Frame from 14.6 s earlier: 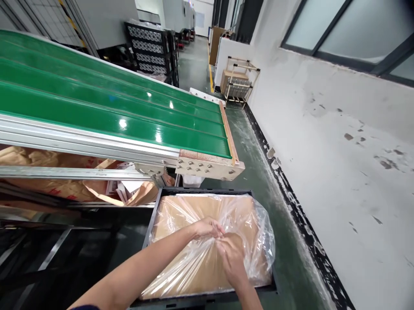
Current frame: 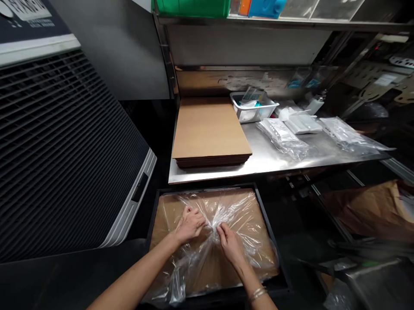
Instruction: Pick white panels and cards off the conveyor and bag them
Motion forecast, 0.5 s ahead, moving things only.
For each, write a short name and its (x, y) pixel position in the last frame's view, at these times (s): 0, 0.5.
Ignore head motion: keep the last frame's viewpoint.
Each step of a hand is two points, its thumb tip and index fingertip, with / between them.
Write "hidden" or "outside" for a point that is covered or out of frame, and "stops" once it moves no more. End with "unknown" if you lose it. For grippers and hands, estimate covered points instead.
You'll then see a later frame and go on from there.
left hand: (206, 227)/(204, 232) (222, 229)/(217, 238)

